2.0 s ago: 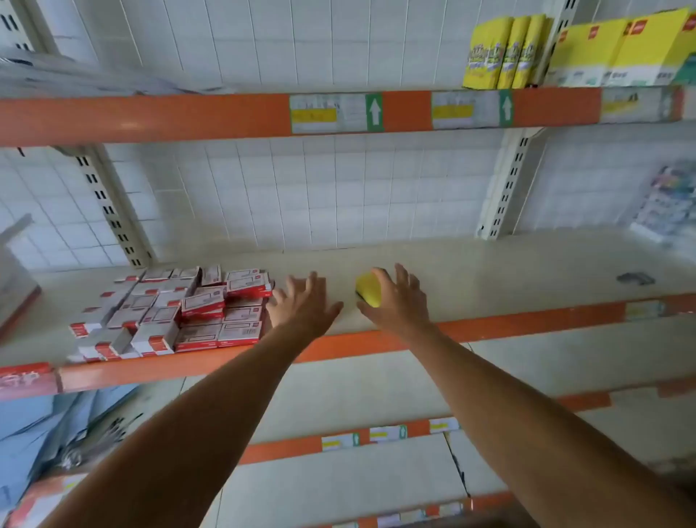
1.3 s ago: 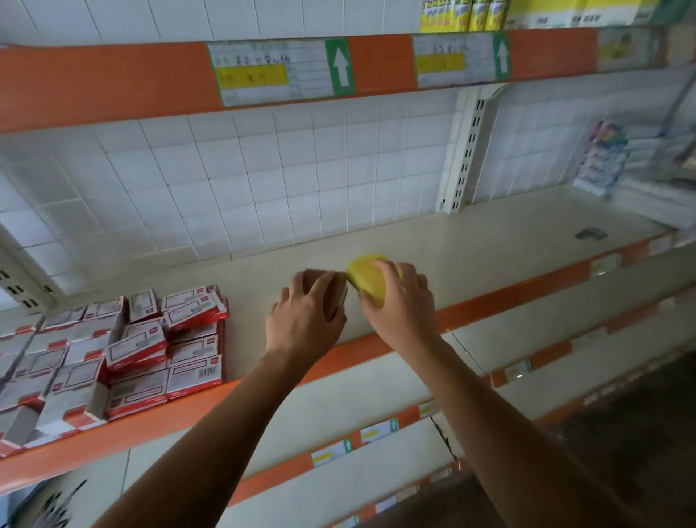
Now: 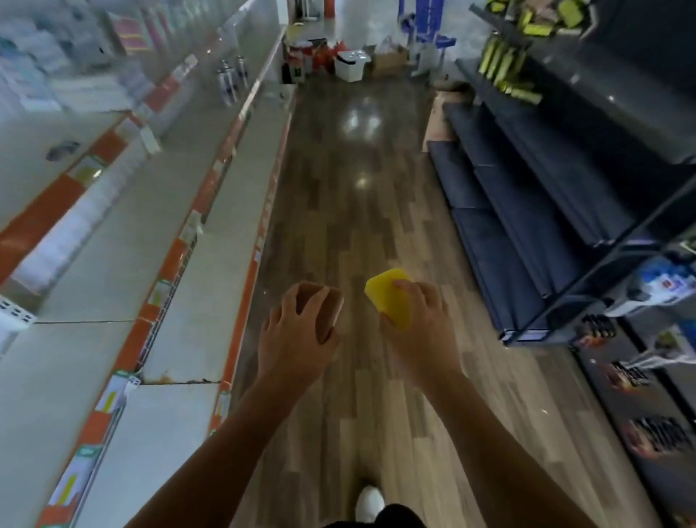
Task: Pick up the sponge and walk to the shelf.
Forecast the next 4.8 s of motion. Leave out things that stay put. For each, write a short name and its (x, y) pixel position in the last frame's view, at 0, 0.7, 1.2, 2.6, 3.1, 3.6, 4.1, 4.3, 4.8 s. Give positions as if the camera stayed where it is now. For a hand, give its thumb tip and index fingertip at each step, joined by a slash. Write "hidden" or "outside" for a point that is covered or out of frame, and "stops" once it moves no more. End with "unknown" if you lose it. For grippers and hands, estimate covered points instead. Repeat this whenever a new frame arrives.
yellow sponge: (389, 296) (396, 225) (399, 172) (388, 72) (399, 55) (421, 42) (469, 39) (491, 39) (552, 27)
brown sponge with white layer: (320, 309) (349, 244) (356, 197) (361, 100) (374, 78) (396, 65) (454, 62) (479, 61) (547, 44)
left hand: (339, 328)/(321, 287) (364, 245)/(351, 216) (367, 185)/(356, 165) (369, 86)/(362, 73) (382, 65)/(376, 53) (401, 47)/(399, 44) (449, 45)/(458, 35) (472, 43)/(483, 34) (535, 28)/(549, 15)
right hand: (382, 314)/(399, 281) (388, 237)/(404, 214) (392, 180)/(406, 165) (382, 77)/(392, 67) (394, 58)/(402, 52) (415, 41)/(426, 43) (461, 43)/(475, 36) (483, 42)/(498, 36) (543, 32)/(561, 23)

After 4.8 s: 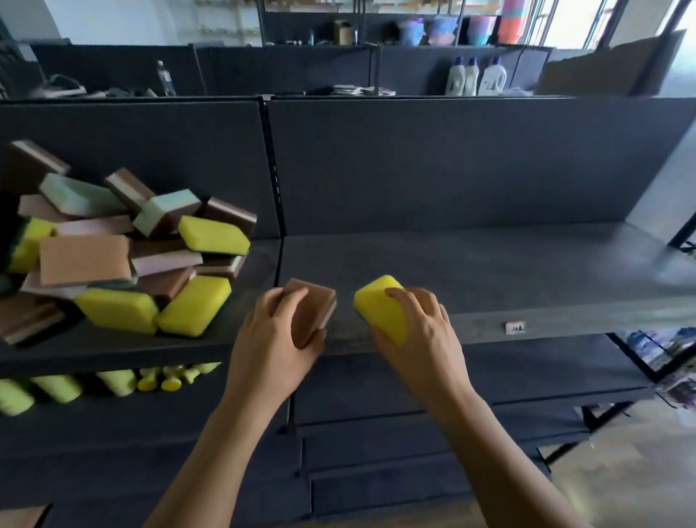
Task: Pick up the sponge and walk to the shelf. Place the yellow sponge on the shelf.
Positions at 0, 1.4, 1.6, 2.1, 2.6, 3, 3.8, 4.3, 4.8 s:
yellow sponge: (382, 308) (436, 277) (463, 276) (469, 272) (471, 262) (484, 240) (490, 241) (482, 232) (489, 226)
brown sponge with white layer: (309, 311) (286, 301) stops
left hand: (321, 334)/(303, 290) (409, 283)/(400, 251) (456, 276)/(445, 236) (480, 278)/(465, 243) (473, 264)/(464, 230) (475, 253)/(468, 228) (488, 238)/(491, 229) (483, 230)/(483, 224) (490, 230)/(488, 218)
right hand: (374, 328)/(388, 290) (436, 284)/(444, 256) (471, 286)/(469, 255) (495, 279)/(492, 234) (488, 268)/(483, 238) (503, 245)/(496, 219) (516, 244)/(507, 231) (508, 235)/(500, 224) (509, 231)/(503, 214)

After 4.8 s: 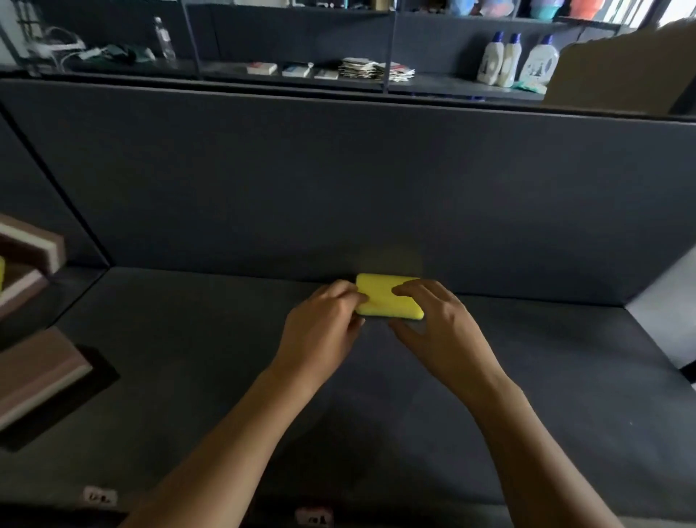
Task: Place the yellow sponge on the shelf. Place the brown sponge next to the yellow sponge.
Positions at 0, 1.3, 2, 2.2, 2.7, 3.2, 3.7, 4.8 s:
brown sponge with white layer: (35, 375) (136, 363) (252, 358) (259, 353) (289, 339) (324, 297) (324, 297) (327, 288)
left hand: (362, 316)/(369, 294) (77, 408)/(80, 345) (217, 386)/(231, 322) (225, 382)/(241, 317) (269, 356)/(280, 308) (305, 309)/(313, 270) (310, 307)/(316, 268) (319, 292)/(342, 269)
right hand: (393, 323)/(393, 291) (89, 386)/(110, 345) (226, 388)/(232, 323) (246, 379)/(245, 320) (278, 359)/(278, 300) (342, 313)/(353, 281) (364, 311)/(365, 284) (357, 313)/(354, 285)

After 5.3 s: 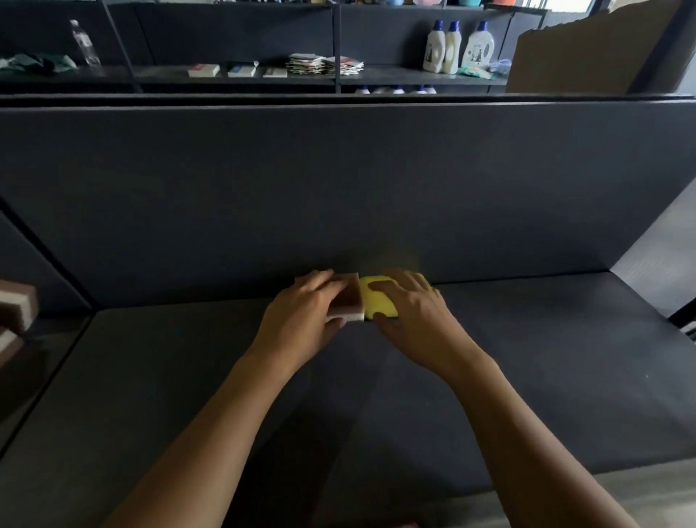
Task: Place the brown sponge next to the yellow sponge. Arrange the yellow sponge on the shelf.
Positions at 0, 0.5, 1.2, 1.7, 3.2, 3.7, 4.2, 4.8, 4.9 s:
yellow sponge: outside outside outside outside (386, 358) (408, 350) (407, 345) (449, 310) (457, 301)
yellow sponge: outside outside outside outside (307, 404) (285, 399) stops
left hand: (342, 313)/(349, 273) (171, 402)/(157, 379) outside outside (307, 436)/(303, 382) (386, 389)/(364, 305) (404, 370)/(391, 298) (429, 336)/(422, 267) (431, 326)/(420, 273)
right hand: (374, 314)/(369, 281) (209, 377)/(203, 339) outside outside (376, 396)/(384, 329) (412, 383)/(415, 321) (411, 382)/(406, 323) (456, 338)/(444, 286) (464, 328)/(453, 280)

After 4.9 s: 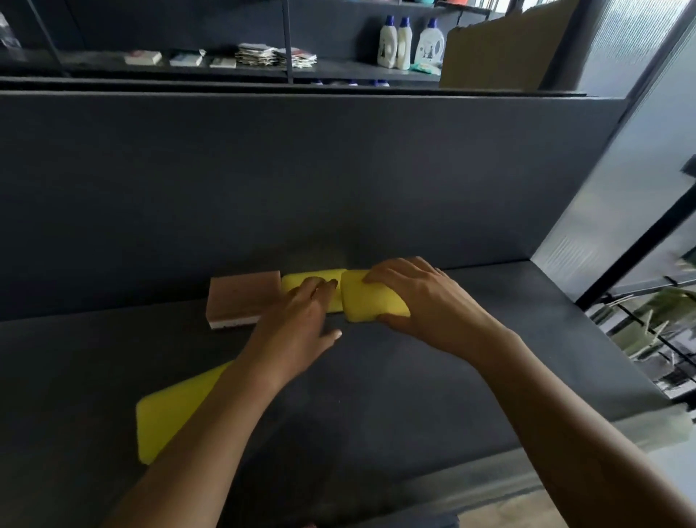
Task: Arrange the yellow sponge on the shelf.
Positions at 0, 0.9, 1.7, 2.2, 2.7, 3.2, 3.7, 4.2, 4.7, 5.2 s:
yellow sponge: (374, 296) (377, 286) (388, 283) stops
yellow sponge: (183, 412) (183, 412) (214, 402) (238, 389) (299, 361) (325, 333) (320, 333) (320, 331) (329, 328) (330, 326)
left hand: (344, 323)/(335, 269) (348, 316)/(349, 284) (232, 423)/(207, 343) (229, 425)/(216, 346) (298, 388)/(292, 318) (264, 335)/(264, 287) (252, 316)/(270, 290) (267, 322)/(270, 287) (339, 328)/(338, 296) (343, 323)/(343, 293)
right hand: (377, 323)/(367, 275) (384, 303)/(366, 272) (264, 367)/(254, 324) (249, 424)/(221, 356) (309, 387)/(288, 344) (334, 355)/(316, 319) (320, 358)/(302, 326) (319, 352)/(302, 323) (376, 301)/(365, 284) (375, 301)/(364, 274)

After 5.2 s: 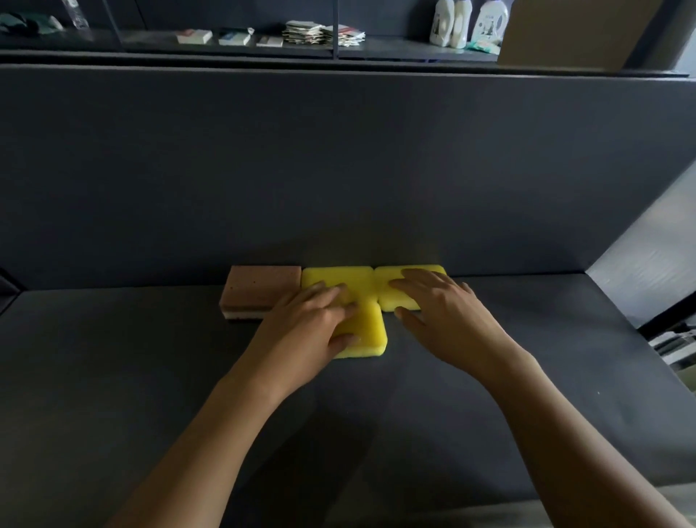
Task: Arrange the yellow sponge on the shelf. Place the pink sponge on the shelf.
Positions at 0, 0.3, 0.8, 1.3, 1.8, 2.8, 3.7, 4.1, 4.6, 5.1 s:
yellow sponge: hidden hidden outside outside outside outside (166, 374) stops
pink sponge with dark brown pad: hidden hidden outside outside outside outside (287, 392) (321, 399) (284, 399) (236, 388)
left hand: (359, 329)/(363, 295) (291, 323)/(289, 299) outside outside outside outside (261, 436)/(247, 344) (299, 434)/(301, 361) (256, 431)/(270, 365) (232, 438)/(233, 344)
right hand: (398, 307)/(389, 276) (321, 307)/(315, 270) outside outside outside outside (272, 435)/(298, 374) (328, 448)/(336, 369) (294, 431)/(299, 361) (245, 393)/(252, 338)

